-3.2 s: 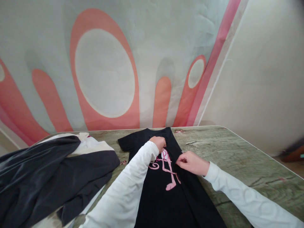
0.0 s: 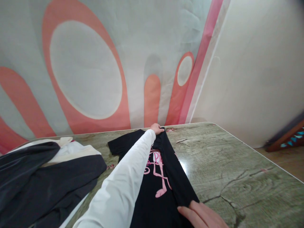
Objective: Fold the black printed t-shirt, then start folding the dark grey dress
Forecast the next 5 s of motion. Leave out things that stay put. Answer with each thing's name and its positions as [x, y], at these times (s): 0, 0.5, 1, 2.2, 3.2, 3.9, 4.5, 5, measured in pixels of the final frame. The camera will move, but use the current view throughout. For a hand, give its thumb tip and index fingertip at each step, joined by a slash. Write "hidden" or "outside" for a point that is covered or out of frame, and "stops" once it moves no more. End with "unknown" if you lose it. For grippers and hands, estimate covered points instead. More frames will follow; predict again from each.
left hand: [165, 131]/[161, 131] [167, 130]/[166, 127] [154, 134]/[157, 129] [157, 150]/[157, 144] [154, 147]/[156, 149] [156, 148]/[158, 144] [155, 150]/[158, 148] [156, 149]/[156, 149]

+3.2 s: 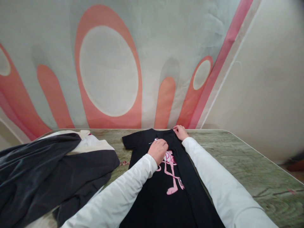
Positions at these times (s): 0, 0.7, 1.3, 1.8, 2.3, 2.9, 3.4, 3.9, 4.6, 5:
black t-shirt with pink print: [167, 173] [168, 173] [168, 173] [167, 173] [167, 172] [167, 172] [166, 169] [166, 168] [170, 162] [171, 162]
left hand: [167, 149]/[168, 150] [168, 150]/[170, 146] [166, 151]/[169, 149] [168, 151]/[168, 151] [170, 151]/[170, 149] [169, 149]/[167, 141] [167, 143]/[166, 137] [169, 148]/[170, 147] [177, 170]/[184, 161] [198, 196]/[205, 190]
right hand: [175, 130]/[174, 129] [174, 147]/[172, 138] [179, 137]/[177, 132] [178, 140]/[174, 134] [180, 135]/[178, 131] [176, 148]/[172, 141] [176, 140]/[174, 133] [178, 141]/[180, 136] [183, 137]/[184, 133] [189, 156]/[183, 151]

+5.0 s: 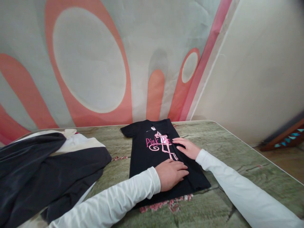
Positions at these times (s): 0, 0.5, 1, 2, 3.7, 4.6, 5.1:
black t-shirt with pink print: [161, 153] [161, 154] [161, 153] [162, 153] [153, 161] [161, 156] [162, 156]
left hand: [185, 180]/[191, 174] [178, 169]/[187, 163] [180, 173]/[187, 172] [191, 197]/[197, 184] outside [125, 131]/[122, 130] [134, 123]/[134, 123]
right hand: [178, 146]/[173, 142] [179, 150]/[173, 144] [179, 150]/[173, 144] [179, 150]/[173, 144] [140, 204]/[141, 202] [127, 217]/[133, 214] [144, 206]/[150, 205]

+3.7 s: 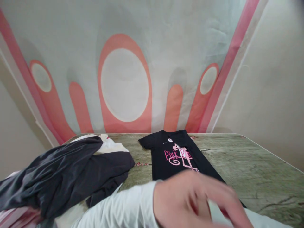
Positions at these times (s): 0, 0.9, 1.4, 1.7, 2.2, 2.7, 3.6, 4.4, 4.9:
black t-shirt with pink print: [182, 165] [183, 165] [185, 165] [187, 165] [188, 165] [187, 167] [188, 168] [180, 169] [180, 170]
left hand: outside [146, 137]/[143, 137] [155, 131]/[155, 131] [169, 130]/[169, 130] [168, 131]/[170, 130] [167, 143]/[166, 137] [177, 169]/[175, 155] [163, 219]/[158, 199] [160, 218]/[159, 210]
right hand: [166, 207]/[165, 207] [152, 218]/[158, 217] [169, 211]/[175, 212] [184, 207]/[190, 214] [186, 212]/[194, 217] [201, 224]/[195, 214] [207, 169]/[206, 165] [183, 140]/[184, 140] [181, 140]/[182, 138]

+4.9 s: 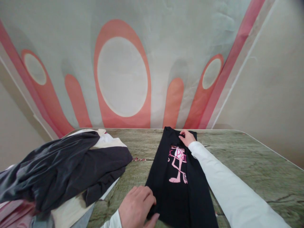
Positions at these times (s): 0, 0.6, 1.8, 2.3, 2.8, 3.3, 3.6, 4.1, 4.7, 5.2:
left hand: [155, 213]/[155, 206] [166, 221]/[166, 210] [168, 179]/[171, 168] [167, 151]/[165, 141] [162, 145]/[159, 137] [161, 145]/[162, 139] [162, 145]/[162, 138] [166, 148]/[164, 139] [166, 152]/[160, 147] [161, 145]/[160, 137]
right hand: [180, 136]/[181, 134] [184, 132]/[185, 130] [175, 141]/[175, 140] [174, 143]/[174, 139] [176, 151]/[172, 144] [173, 152]/[169, 145] [174, 152]/[170, 146] [172, 154]/[169, 142] [176, 158]/[171, 148] [166, 158]/[163, 147]

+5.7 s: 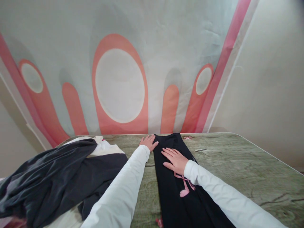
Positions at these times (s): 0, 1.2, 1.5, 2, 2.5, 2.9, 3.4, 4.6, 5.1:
black t-shirt with pink print: [180, 174] [179, 173] [178, 172] [176, 166] [177, 166] [177, 165] [177, 167] [178, 172] [178, 177]
left hand: [158, 142]/[156, 136] [163, 144]/[158, 138] [158, 140]/[156, 137] [166, 149]/[165, 142] [167, 149]/[165, 142] [167, 159]/[165, 149] [154, 190]/[159, 179] outside/[174, 213] [168, 217]/[176, 200]

